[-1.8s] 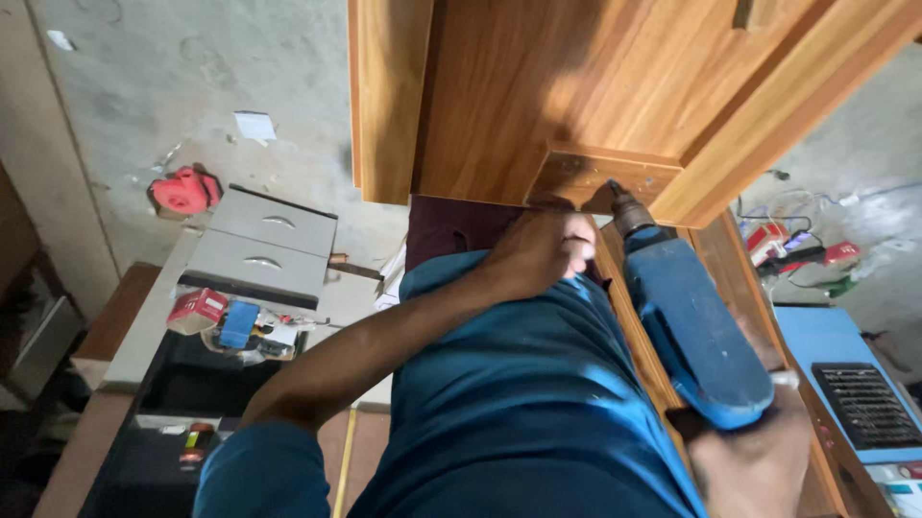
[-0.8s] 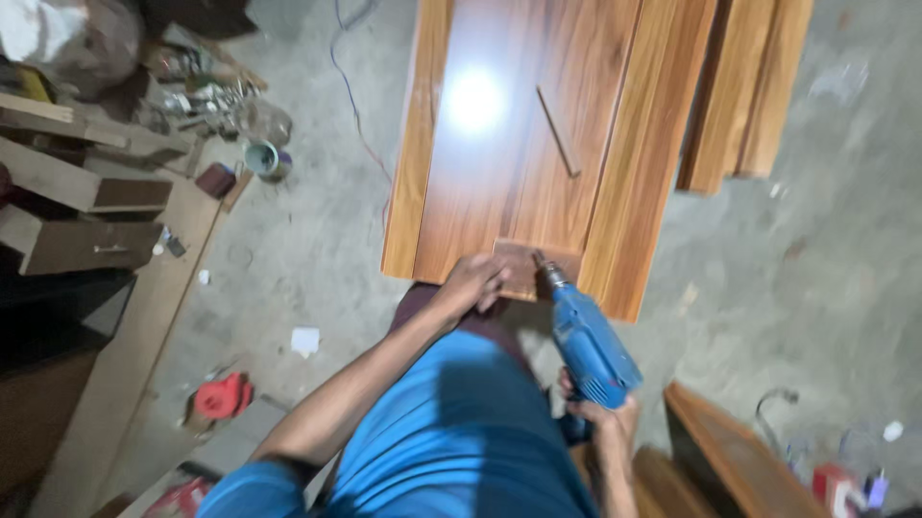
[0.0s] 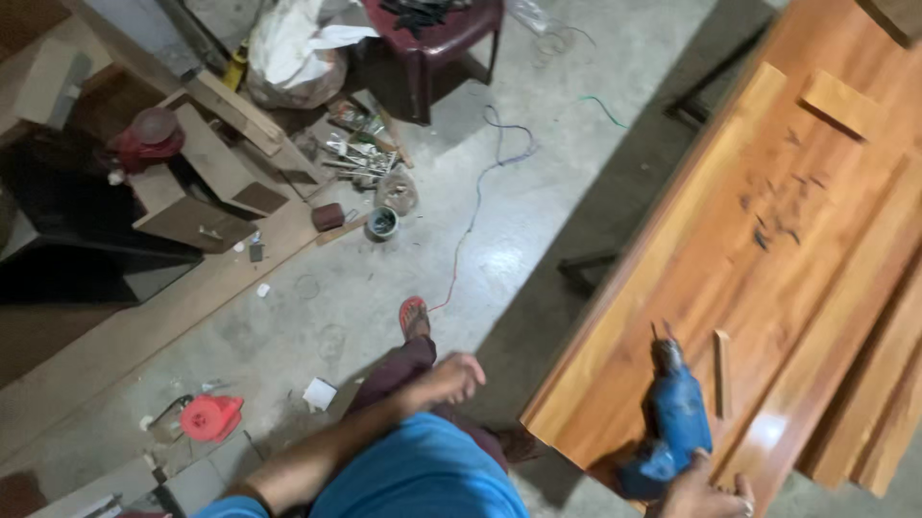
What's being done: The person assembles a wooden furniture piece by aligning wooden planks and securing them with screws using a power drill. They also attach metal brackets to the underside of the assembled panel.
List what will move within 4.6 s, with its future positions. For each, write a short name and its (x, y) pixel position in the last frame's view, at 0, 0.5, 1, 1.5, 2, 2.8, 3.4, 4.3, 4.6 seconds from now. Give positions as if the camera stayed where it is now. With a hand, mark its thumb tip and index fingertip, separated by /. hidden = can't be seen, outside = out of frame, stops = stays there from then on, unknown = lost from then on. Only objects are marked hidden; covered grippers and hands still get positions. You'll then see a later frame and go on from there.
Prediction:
blue power drill: (674, 414) (701, 485) stops
clear plastic bag: hidden outside outside (388, 57) (288, 10) (853, 422) (818, 449) (561, 85) (412, 180)
left hand: (471, 368)/(477, 374) (396, 288)/(401, 302) (326, 368)/(329, 386) (335, 388)/(339, 408) (331, 267)/(354, 282) (671, 274)/(660, 279) (691, 311)/(667, 289) (475, 67)/(471, 67) (371, 213)/(379, 221)
right hand: (688, 441)/(716, 453) (545, 296)/(558, 283) (501, 209)/(513, 200) (461, 164)/(477, 150) (390, 204)/(396, 208) (665, 388)/(664, 390) (672, 401)/(672, 395) (663, 403)/(674, 398) (614, 284)/(623, 267)

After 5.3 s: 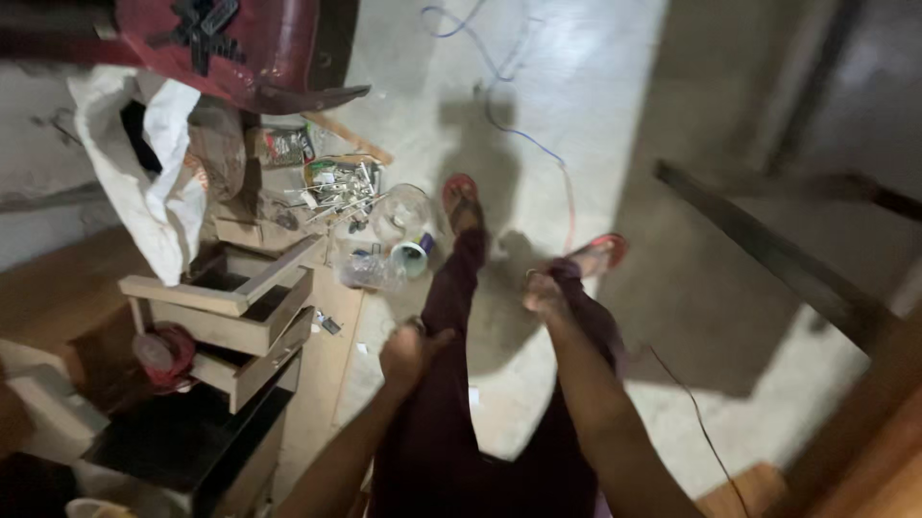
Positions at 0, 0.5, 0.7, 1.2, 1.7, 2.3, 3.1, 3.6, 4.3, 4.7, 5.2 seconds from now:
perforated metal bracket: hidden hidden hidden (533, 148) (565, 284) (787, 205) outside outside outside stops
perforated metal bracket: (761, 128) (761, 128) (761, 128) (761, 128) (761, 128) (883, 196) outside outside outside stops
left hand: (452, 336)/(424, 343) (394, 424)/(354, 449) (387, 441)/(346, 469) (440, 334)/(421, 348) (513, 260)/(531, 293) (750, 233)/(745, 252) outside/(869, 18) outside outside outside outside
right hand: (533, 266)/(541, 269) (524, 174)/(537, 160) (543, 172)/(543, 180) (541, 178)/(536, 185) (621, 286)/(616, 278) (855, 257)/(892, 250) outside outside outside outside outside

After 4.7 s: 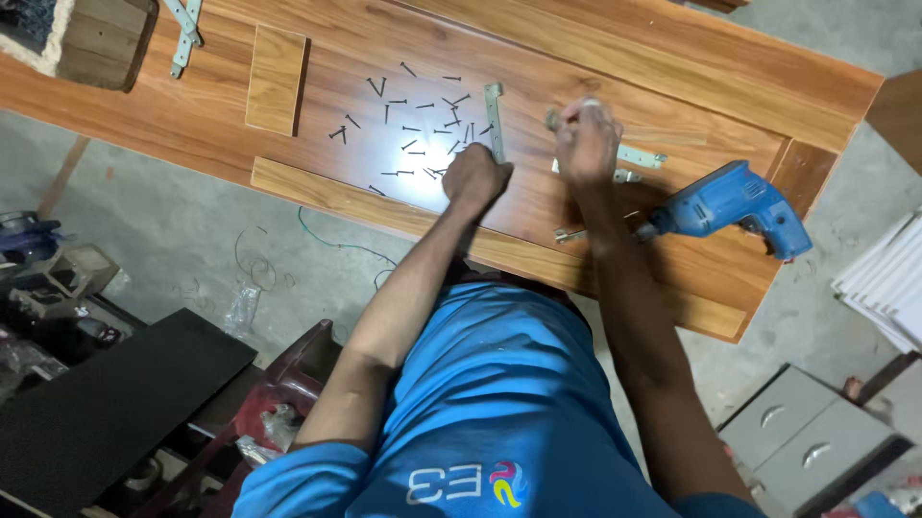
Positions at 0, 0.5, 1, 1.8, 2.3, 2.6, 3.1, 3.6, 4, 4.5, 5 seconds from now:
perforated metal bracket: (496, 125) (502, 190) (478, 266) (482, 314) (558, 339) (591, 323) (618, 341) (611, 338) (612, 333) (612, 331) (616, 326)
perforated metal bracket: (565, 127) (520, 200) (488, 258) (613, 359) (676, 358) (650, 351) (634, 345) (625, 342) (627, 339) (627, 337) (623, 325)
left hand: (509, 168)/(488, 172) (506, 246)/(503, 251) (462, 324)/(463, 323) (482, 381)/(487, 385) (578, 415)/(574, 420) (616, 414)/(605, 416) (634, 429)/(622, 432) (630, 429)/(618, 424) (627, 424)/(615, 425) (631, 426)/(620, 429) (633, 419)/(619, 420)
right hand: (564, 124)/(571, 120) (513, 212)/(514, 193) (470, 326)/(469, 302) (625, 426)/(619, 381) (712, 448)/(720, 418) (669, 414)/(658, 395) (648, 420)/(632, 398) (638, 420)/(625, 398) (638, 417)/(626, 395) (638, 416)/(628, 395) (636, 396)/(633, 379)

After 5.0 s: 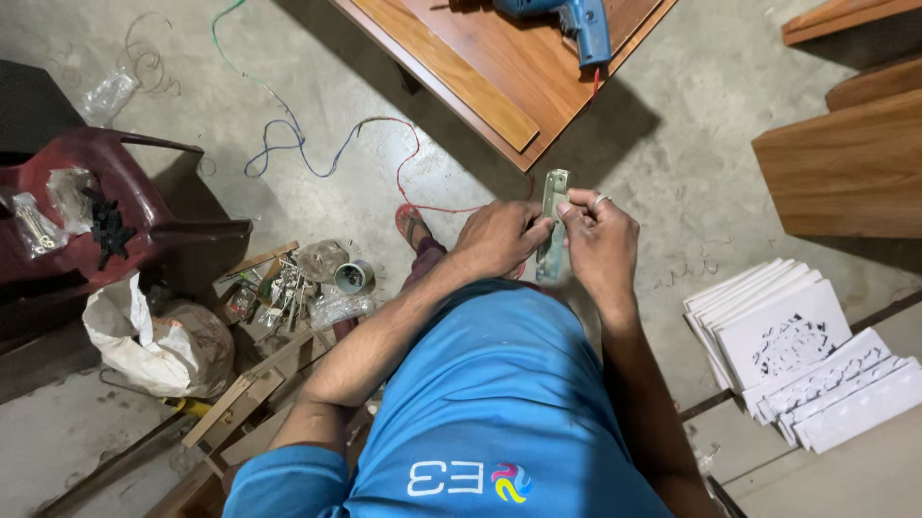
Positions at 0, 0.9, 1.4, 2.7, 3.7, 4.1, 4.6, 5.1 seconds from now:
blue power drill: (565, 11) (565, 11) (565, 11) (377, 120) (465, 141) (461, 133) (540, 9) outside
perforated metal bracket: (550, 226) (568, 166) (644, 125) (528, 55) (528, 55) (528, 55) (517, 36) (521, 33)
perforated metal bracket: (556, 230) (574, 170) (647, 127) (533, 53) (533, 53) (533, 53) (522, 30) (527, 28)
black screw: hidden hidden hidden hidden (389, 135) (381, 126) (397, 24) (418, 8)
left hand: (552, 223)/(535, 231) (550, 174)/(543, 168) (530, 142)/(526, 148) (390, 235)/(389, 223) (367, 134)/(384, 128) (361, 122)/(379, 120) (403, 120)/(380, 115) (395, 115)/(378, 100)
right hand: (565, 203)/(568, 190) (565, 171)/(558, 158) (667, 94)/(679, 68) (476, 132)/(464, 110) (527, 185)/(534, 127) (504, 173)/(517, 127) (544, 69)/outside (570, 35)/outside

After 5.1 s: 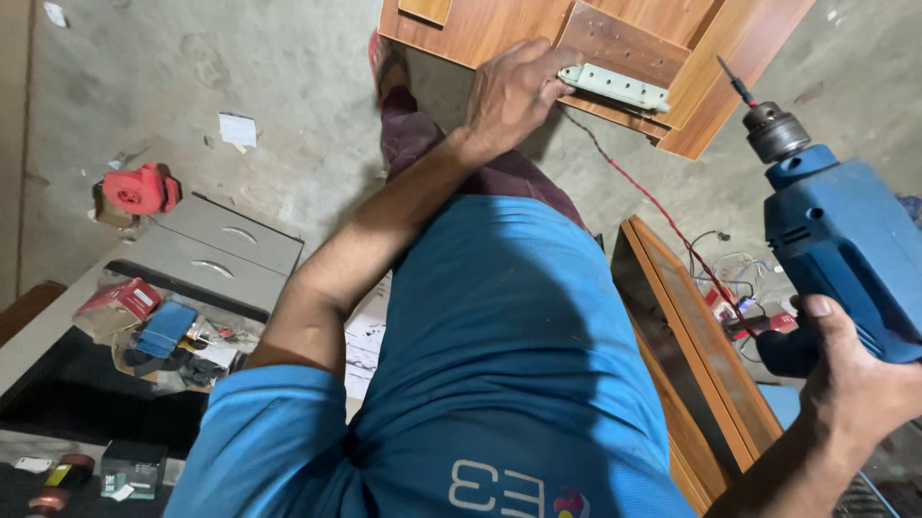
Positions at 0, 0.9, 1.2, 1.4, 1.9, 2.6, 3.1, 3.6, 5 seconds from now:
blue power drill: (843, 252) (804, 242) (782, 237) (773, 232) (759, 229) (739, 244) (723, 232) (732, 244) (689, 284)
perforated metal bracket: (614, 86) (616, 112) (608, 122) (603, 125) (599, 131) (592, 135) (592, 139) (599, 152) (502, 136)
perforated metal bracket: (618, 86) (620, 112) (612, 122) (607, 125) (603, 131) (596, 136) (595, 139) (602, 152) (505, 136)
black screw: (725, 68) (676, 136) (659, 140) (650, 143) (641, 144) (633, 149) (629, 149) hidden hidden
left hand: (563, 88)/(575, 59) (567, 108)/(581, 80) (563, 116)/(575, 89) (557, 118)/(569, 92) (553, 121)/(565, 94) (545, 122)/(559, 96) (544, 131)/(561, 106) (559, 145)/(569, 122) (571, 168)/(585, 182)
right hand: (811, 299)/(856, 295) (783, 290)/(817, 290) (761, 286)/(808, 281) (751, 278)/(788, 277) (742, 276)/(774, 265) (718, 286)/(759, 296) (694, 265)/(726, 253) (704, 280)/(758, 258) (672, 319)/(721, 316)

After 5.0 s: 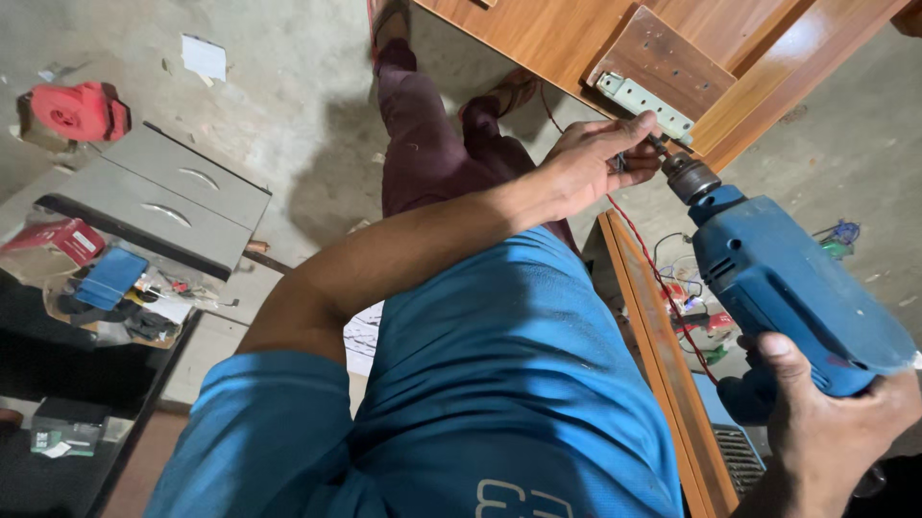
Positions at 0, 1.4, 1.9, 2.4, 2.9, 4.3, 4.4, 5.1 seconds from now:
blue power drill: (785, 288) (709, 252) (722, 258) (749, 311) (733, 305) (754, 301) (742, 315) (722, 281)
black screw: (650, 137) (617, 111) hidden hidden hidden hidden hidden hidden
black screw: hidden hidden hidden (649, 156) (639, 151) (641, 163) (636, 175) (621, 133)
left hand: (643, 120)/(656, 138) (630, 182)/(630, 187) (650, 207)/(651, 204) (634, 149)/(648, 155) (634, 158)/(651, 162) (632, 166)/(638, 177) (629, 161)/(639, 176) (625, 153)/(647, 153)
right hand: (763, 334)/(821, 330) (674, 304)/(729, 275) (685, 317)/(765, 280) (729, 349)/(766, 340) (710, 345)/(768, 333) (732, 347)/(753, 361) (732, 358)/(757, 361) (694, 329)/(751, 319)

